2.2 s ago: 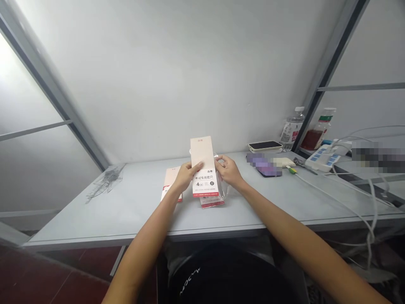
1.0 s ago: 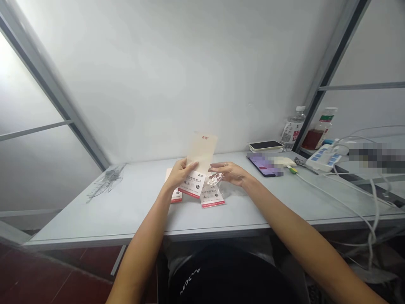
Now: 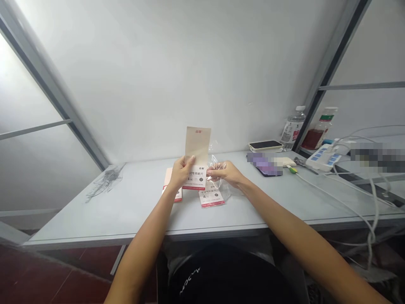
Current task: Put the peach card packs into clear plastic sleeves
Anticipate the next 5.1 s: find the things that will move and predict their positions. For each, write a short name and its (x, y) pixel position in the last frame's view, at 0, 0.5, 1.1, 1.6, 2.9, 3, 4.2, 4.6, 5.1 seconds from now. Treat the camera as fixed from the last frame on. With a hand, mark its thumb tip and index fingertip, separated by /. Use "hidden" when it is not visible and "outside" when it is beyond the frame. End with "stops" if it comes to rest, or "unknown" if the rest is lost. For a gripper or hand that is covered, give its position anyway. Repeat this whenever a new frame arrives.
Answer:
peach card pack with red and white label: (196, 159) (178, 153) (177, 154) (176, 151) (202, 166) (203, 167) (202, 188) (204, 191) (203, 185)
clear plastic sleeve: (217, 171) (210, 161) (210, 162) (210, 163) (219, 163) (220, 163) (217, 185) (217, 188) (218, 181)
left hand: (195, 158)/(193, 165) (176, 154)/(178, 156) (175, 154)/(178, 156) (175, 154)/(177, 155) (200, 163)/(202, 165) (200, 163)/(203, 167) (199, 166)/(200, 164) (202, 169)/(203, 167) (199, 162)/(195, 160)
right hand: (208, 173)/(207, 173) (206, 169)/(204, 167) (205, 168)/(203, 165) (205, 170)/(201, 164) (212, 162)/(213, 150) (211, 163)/(214, 149) (213, 162)/(210, 153) (211, 164)/(208, 155) (206, 171)/(203, 167)

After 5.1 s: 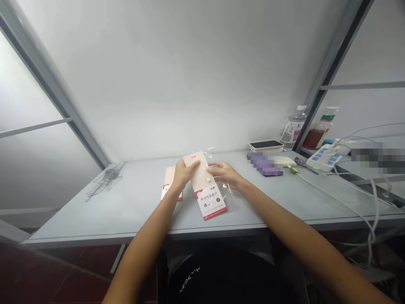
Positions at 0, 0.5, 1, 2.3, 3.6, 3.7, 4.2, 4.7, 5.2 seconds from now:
peach card pack with red and white label: (204, 184) (207, 170) (211, 170) (211, 168) (203, 179) (201, 182) (203, 184) (206, 185) (210, 186)
clear plastic sleeve: (218, 181) (222, 177) (215, 169) (211, 168) (203, 178) (201, 181) (203, 184) (206, 184) (210, 186)
left hand: (199, 161)/(196, 159) (205, 167)/(204, 172) (202, 163)/(204, 168) (204, 162)/(204, 163) (198, 177)/(191, 182) (199, 179)/(191, 183) (202, 177)/(194, 183) (205, 179)/(197, 188) (199, 175)/(194, 182)
right hand: (207, 170)/(204, 167) (209, 166)/(208, 166) (210, 165)/(207, 164) (209, 168)/(206, 167) (206, 179)/(206, 174) (207, 182)/(206, 178) (207, 181)/(212, 184) (205, 178)/(207, 179) (218, 174)/(222, 172)

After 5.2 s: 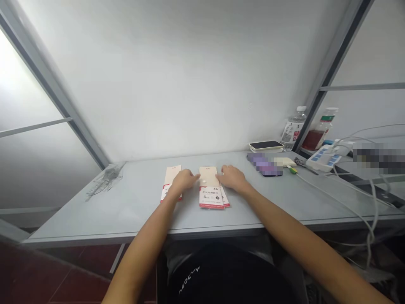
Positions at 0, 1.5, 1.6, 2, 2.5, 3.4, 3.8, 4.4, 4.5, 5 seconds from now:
peach card pack with red and white label: (171, 182) hidden (177, 180) (180, 165) (204, 169) (205, 171) (193, 158) (186, 152) (186, 152) (179, 145)
clear plastic sleeve: hidden hidden (239, 181) (234, 158) (218, 165) (224, 175) (217, 172) (214, 176) (213, 175) (212, 167)

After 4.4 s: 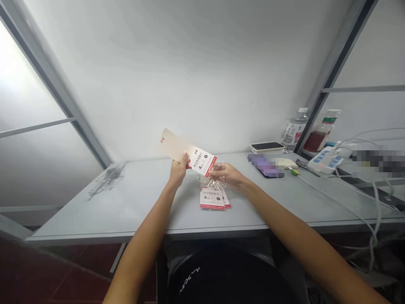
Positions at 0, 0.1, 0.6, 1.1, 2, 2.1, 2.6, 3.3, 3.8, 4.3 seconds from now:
peach card pack with red and white label: (186, 153) (186, 152) (179, 145) (176, 145) (175, 145) (178, 146) (176, 145) (191, 152) (186, 152) (203, 163)
clear plastic sleeve: (214, 177) (213, 176) (212, 167) (215, 171) (215, 175) (216, 176) (213, 169) (218, 163) stops
left hand: (186, 153)/(192, 156) (192, 157)/(197, 157) (196, 159)/(197, 157) (192, 156)/(195, 153) (189, 153)/(192, 149) (191, 154)/(194, 150) (192, 155)/(193, 155) (200, 161)/(200, 167) (200, 160)/(201, 166) (210, 175)/(211, 173)
right hand: (208, 174)/(204, 171) (209, 173)/(205, 171) (209, 170)/(204, 168) (210, 169)/(206, 167) (207, 179)/(207, 177) (207, 178)/(205, 176) (207, 173)/(207, 170) (212, 163)/(212, 162) stops

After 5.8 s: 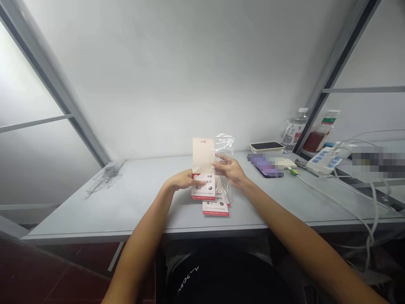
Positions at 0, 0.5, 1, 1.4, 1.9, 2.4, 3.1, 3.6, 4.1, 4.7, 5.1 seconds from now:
peach card pack with red and white label: (204, 169) (201, 179) (203, 187) (203, 187) (203, 188) (205, 191) (208, 171) (214, 167) (212, 169) (211, 163) (208, 167)
clear plastic sleeve: (223, 165) (219, 170) (220, 184) (222, 188) (222, 187) (221, 189) (221, 167) (214, 167) (212, 168) (211, 162) (208, 167)
left hand: (206, 186)/(208, 183) (200, 160)/(203, 158) (205, 170)/(205, 166) (203, 166)/(206, 167) (204, 166)/(208, 166) (208, 168)/(209, 165) (201, 160)/(204, 166) (203, 161)/(205, 168) (207, 167)/(202, 172) (193, 153)/(199, 162) (204, 160)/(204, 171)
right hand: (213, 164)/(214, 155) (209, 171)/(206, 161) (212, 166)/(211, 163) (213, 164)/(215, 162) (213, 163)/(213, 160) (210, 166)/(210, 164) (213, 164)/(211, 163) (212, 162)/(210, 162) (208, 166)/(208, 166) (211, 161)/(210, 163) (210, 163)/(209, 162)

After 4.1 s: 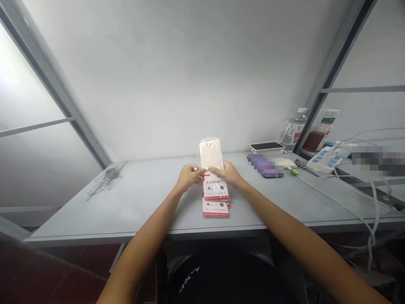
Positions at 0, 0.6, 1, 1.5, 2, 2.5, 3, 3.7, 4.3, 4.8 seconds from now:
peach card pack with red and white label: (213, 171) (212, 164) (209, 169) (208, 170) (208, 170) (207, 167) (206, 170) (207, 182) stops
clear plastic sleeve: (213, 169) (212, 163) (209, 168) (208, 169) (208, 169) (207, 166) (206, 169) (207, 182) stops
left hand: (208, 168)/(203, 173) (194, 155)/(200, 163) (205, 162)/(205, 172) (204, 162)/(202, 174) (205, 163)/(203, 172) (205, 163)/(202, 171) (204, 167)/(199, 170) (204, 179)/(198, 180) (208, 178)/(201, 185) (204, 181)/(199, 185)
right hand: (209, 168)/(209, 167) (211, 163)/(211, 164) (211, 164)/(210, 164) (212, 164)/(211, 172) (210, 166)/(212, 173) (210, 165)/(210, 167) (208, 168)/(208, 166) (209, 178)/(211, 177) (206, 176)/(215, 184) (210, 178)/(215, 182)

